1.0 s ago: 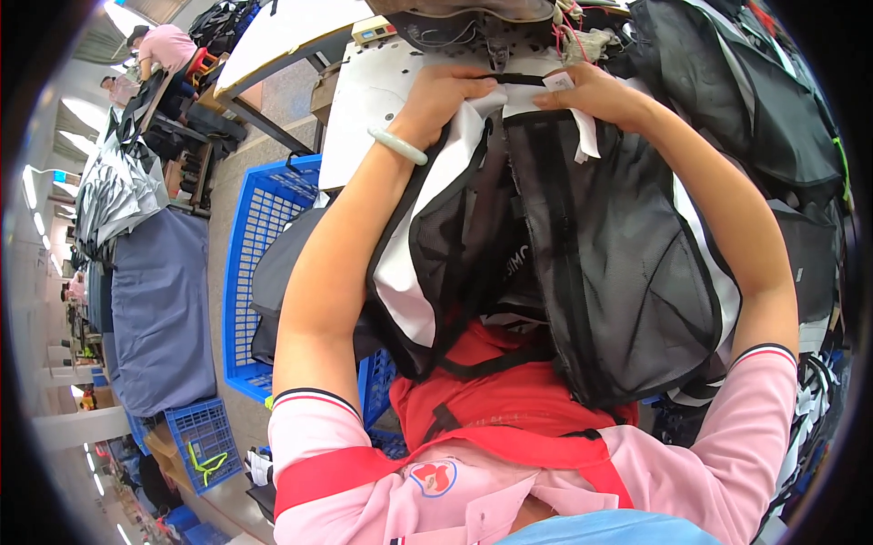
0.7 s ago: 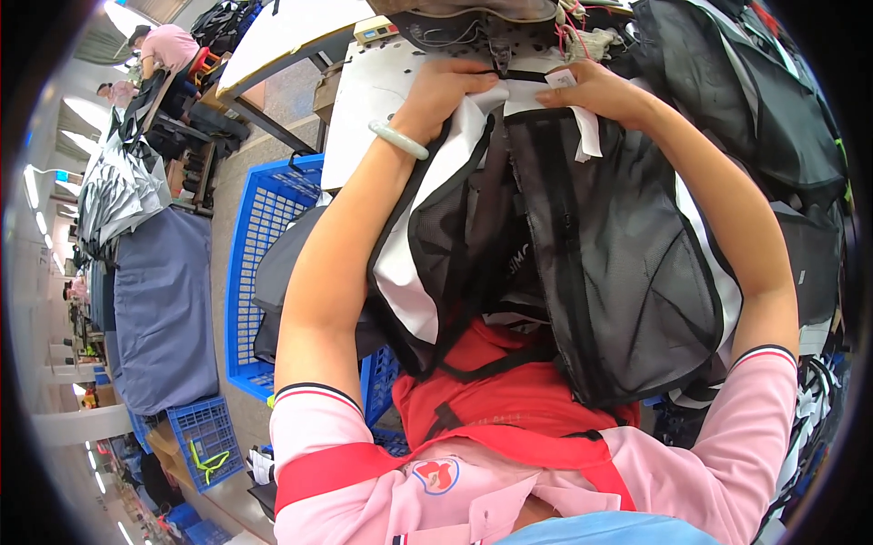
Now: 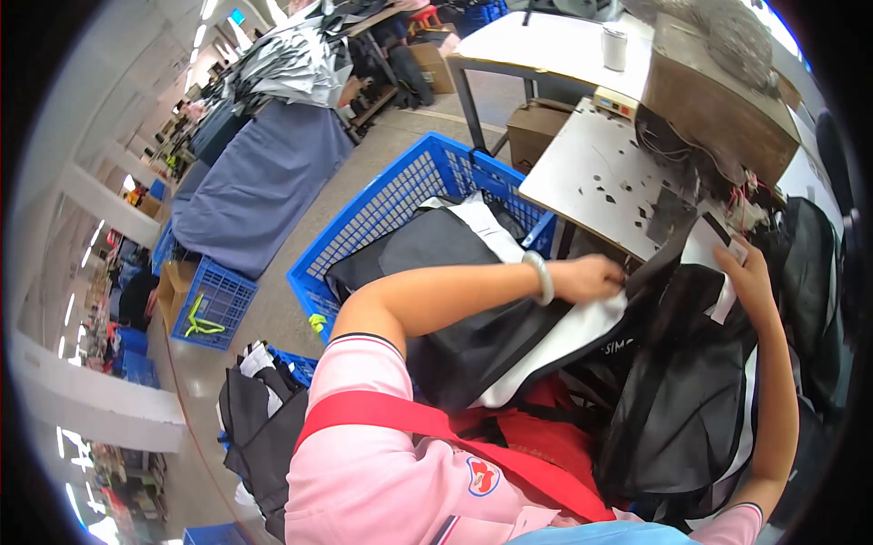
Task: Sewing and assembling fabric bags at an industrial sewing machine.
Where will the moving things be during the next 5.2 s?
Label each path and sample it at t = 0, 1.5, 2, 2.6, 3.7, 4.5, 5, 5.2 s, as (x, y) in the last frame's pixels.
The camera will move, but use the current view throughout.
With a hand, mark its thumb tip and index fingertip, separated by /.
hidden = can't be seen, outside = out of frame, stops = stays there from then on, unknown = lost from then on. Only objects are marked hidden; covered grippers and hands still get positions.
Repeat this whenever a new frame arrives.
black mesh-lined bag with white panels: (662, 361) (746, 327) (765, 400) hidden (804, 359) (779, 355) stops
dark gray bag with white band and logo: (436, 266) (436, 266) (436, 266) (436, 266) (436, 266) (434, 293) (437, 269) (429, 274)
left hand: (614, 295)/(614, 293) (647, 507)/(726, 424) (717, 487)/(787, 436) unknown

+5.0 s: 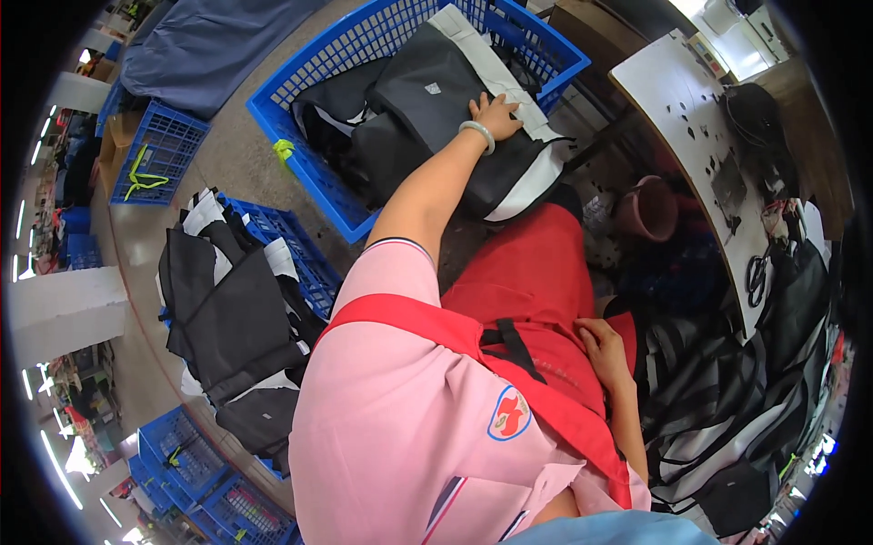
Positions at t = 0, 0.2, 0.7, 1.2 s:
left hand: (518, 123)/(514, 105) (514, 127)/(515, 103) (471, 180)/(427, 160) (472, 188)/(427, 172)
right hand: (583, 333)/(579, 325) (587, 335)/(584, 327) (569, 307)/(565, 306) (574, 281)/(567, 281)

